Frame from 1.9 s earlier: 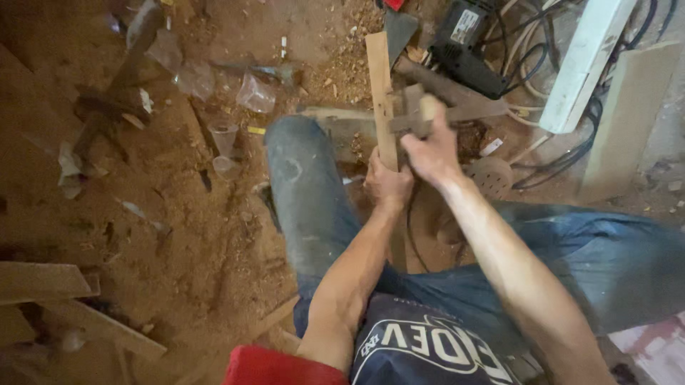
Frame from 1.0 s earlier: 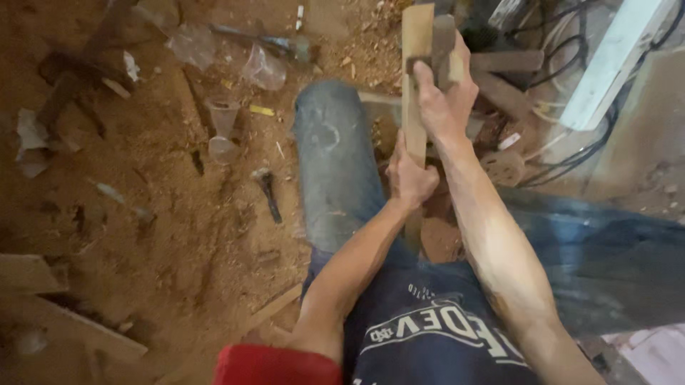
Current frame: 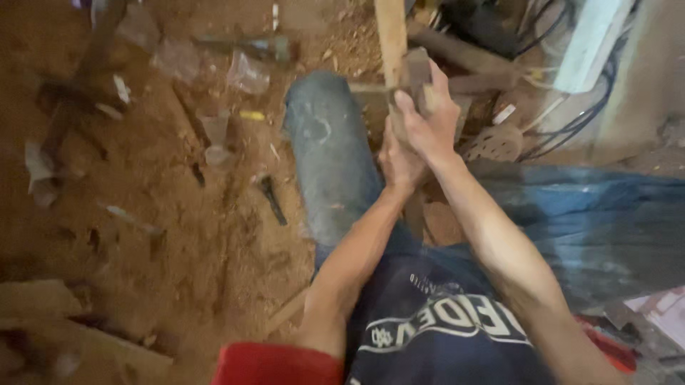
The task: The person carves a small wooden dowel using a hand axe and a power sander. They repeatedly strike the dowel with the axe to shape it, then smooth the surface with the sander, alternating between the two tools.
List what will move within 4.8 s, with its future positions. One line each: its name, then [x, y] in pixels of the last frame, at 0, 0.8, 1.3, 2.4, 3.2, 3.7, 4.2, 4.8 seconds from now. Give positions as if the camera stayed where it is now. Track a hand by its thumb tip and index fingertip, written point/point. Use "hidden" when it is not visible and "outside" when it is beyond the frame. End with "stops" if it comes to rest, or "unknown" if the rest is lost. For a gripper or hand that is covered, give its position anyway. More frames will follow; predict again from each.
light wooden stick: [400, 102] [403, 120] [403, 129] [407, 145] stops
wooden marking gauge: [420, 80] outside hidden hidden hidden hidden hidden hidden
hand axe with wooden handle: [455, 51] [455, 51] [435, 44] [485, 214] [493, 171] [518, 230] [517, 229] [494, 215]
chisel with frayed wooden handle: [255, 47] [255, 47] [255, 47] hidden [257, 15] [390, 121] [416, 119] [412, 124]
left hand: [429, 145]/[395, 123] [420, 147]/[391, 120] [416, 148]/[386, 122] [270, 188]/[250, 186] [263, 31]/[233, 3] [424, 117]/[405, 102] [453, 120]/[432, 98] [458, 114]/[448, 120]
right hand: [402, 104]/[431, 70] [379, 36]/outside [453, 67]/[470, 35] [494, 222]/[498, 179] [502, 154]/[490, 125] [516, 172]/[516, 155] [522, 175]/[522, 164] [491, 171]/[492, 155]

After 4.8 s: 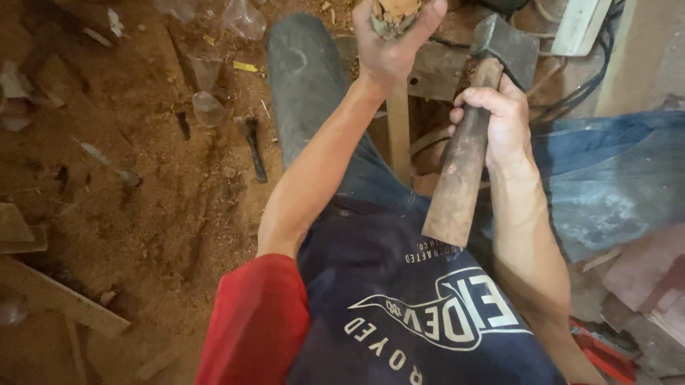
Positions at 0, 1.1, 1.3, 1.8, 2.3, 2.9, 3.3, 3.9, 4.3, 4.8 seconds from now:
hand axe with wooden handle: [474, 126] [527, 113] [611, 106] [478, 110] [470, 90] [486, 95] [527, 103] [599, 118] [602, 109] [523, 74]
chisel with frayed wooden handle: [393, 21] [412, 40] [417, 55] [395, 59] [391, 62] [331, 33] [393, 25] [398, 32] [399, 31] [398, 22]
left hand: [438, 7]/[429, 16] [457, 40]/[442, 28] [455, 47]/[441, 38] [442, 61]/[424, 48] [434, 60]/[417, 44] [374, 34]/[364, 25] [432, 27]/[423, 28] [433, 31]/[427, 26] [433, 30]/[426, 26] [435, 28]/[423, 16]
right hand: [474, 93]/[475, 79] [504, 95]/[535, 58] [572, 104]/[620, 60] [452, 119]/[488, 59] [465, 121]/[487, 69] [458, 125]/[482, 82] [484, 110]/[503, 60] [528, 67]/[538, 82] [491, 73]/[517, 26] [465, 55]/[513, 2]

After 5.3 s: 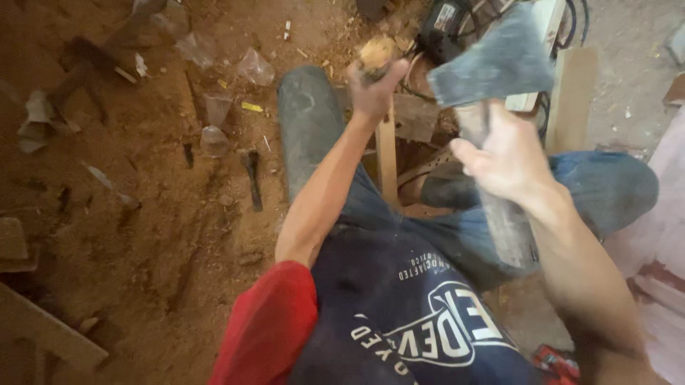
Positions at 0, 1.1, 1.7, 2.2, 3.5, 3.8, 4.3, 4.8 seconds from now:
hand axe with wooden handle: [484, 128] [498, 170] [609, 167] [504, 115] [473, 97] [387, 42] [246, 50] [246, 50]
chisel with frayed wooden handle: [375, 66] [397, 91] [391, 88] [408, 86] [407, 118] [279, 11] [240, 98] [242, 132]
black corded power drill: [443, 27] [443, 27] [443, 27] [443, 27] [443, 27] [443, 27] outside outside
left hand: [415, 66]/[406, 70] [427, 92]/[413, 91] [422, 95]/[411, 89] [430, 91]/[421, 76] [429, 95]/[414, 87] [294, 5]/outside [255, 97]/[231, 81] [270, 84]/[262, 69]
right hand: [460, 144]/[478, 104] [471, 170]/[477, 155] [554, 175]/[572, 155] [488, 155]/[505, 123] [442, 76]/[442, 62] [364, 28]/[360, 15] outside [463, 42]/[474, 9]

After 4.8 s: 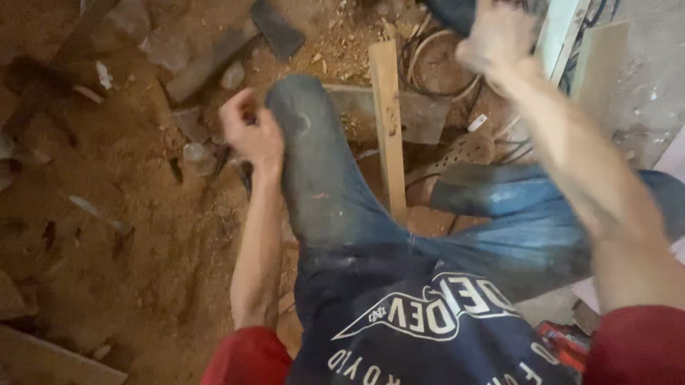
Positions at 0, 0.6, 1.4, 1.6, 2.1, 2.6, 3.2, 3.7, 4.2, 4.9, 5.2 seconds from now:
black corded power drill: [455, 13] [513, 217] [500, 218] [492, 227] [481, 191] [488, 192] [472, 193] [463, 182] [457, 174] [445, 169] [498, 211]
left hand: [259, 108]/[250, 93] [523, 203]/[528, 166] [493, 178]/[498, 160] [484, 179]/[491, 159] [483, 181]/[485, 149] [494, 180]/[484, 139] [478, 174]/[470, 134] [460, 172]/[460, 137] [453, 174]/[455, 144] [448, 171]/[451, 147] [490, 193]/[489, 159]
right hand: [475, 49]/[490, 10] [534, 240]/[529, 200] [517, 234]/[521, 209] [500, 241]/[500, 165] [498, 229]/[498, 159] [522, 243]/[525, 163] [517, 255]/[519, 171] [499, 234]/[492, 157] [482, 225]/[478, 149] [472, 210]/[468, 145] [521, 248]/[517, 168]

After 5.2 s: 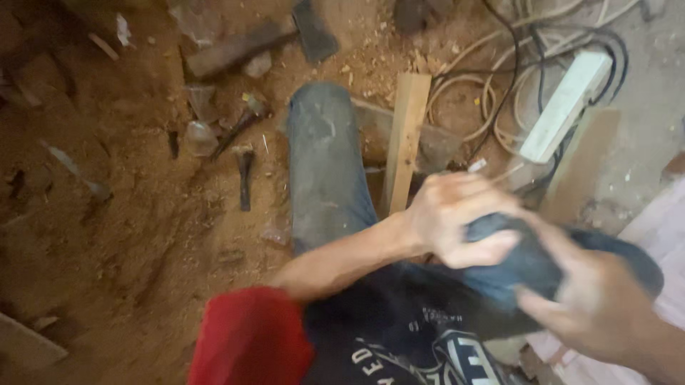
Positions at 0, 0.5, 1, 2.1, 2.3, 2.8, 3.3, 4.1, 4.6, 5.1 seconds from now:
black corded power drill: [508, 251] [537, 196] [524, 192] [528, 171] [529, 158] [512, 201] [492, 200] [482, 191] [482, 194] [472, 195]
left hand: [515, 232]/[519, 201] [551, 166]/[551, 168] [537, 163]/[538, 164] [530, 153]/[535, 140] [540, 129]/[533, 125] [522, 176]/[526, 149] [511, 206]/[509, 172] [495, 195]/[501, 161] [486, 193]/[495, 166] [473, 193]/[484, 166]
right hand: [519, 290]/[526, 215] [543, 249]/[536, 176] [537, 244]/[545, 169] [538, 227]/[540, 156] [538, 215]/[540, 152] [531, 240]/[529, 167] [515, 261]/[528, 186] [500, 251]/[514, 175] [487, 235]/[504, 162] [482, 236]/[497, 162]

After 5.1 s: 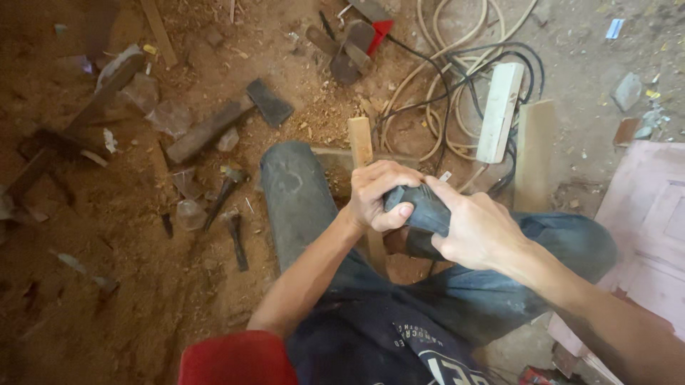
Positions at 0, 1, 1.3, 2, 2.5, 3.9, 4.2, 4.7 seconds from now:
black corded power drill: [415, 209] [411, 201] [411, 198] [412, 203] [434, 238] [404, 122] [426, 124] [418, 118]
left hand: [410, 206]/[414, 181] [404, 195]/[408, 176] [403, 193]/[409, 174] [402, 192]/[409, 179] [430, 220]/[437, 209] [318, 123]/[308, 113] [264, 144]/[258, 141] [252, 158]/[250, 157]
right hand: [436, 242]/[431, 174] [433, 232]/[423, 176] [431, 230]/[423, 176] [429, 240]/[426, 179] [457, 277]/[449, 211] [404, 152]/[410, 122] [408, 155]/[414, 141] [421, 151]/[443, 118]

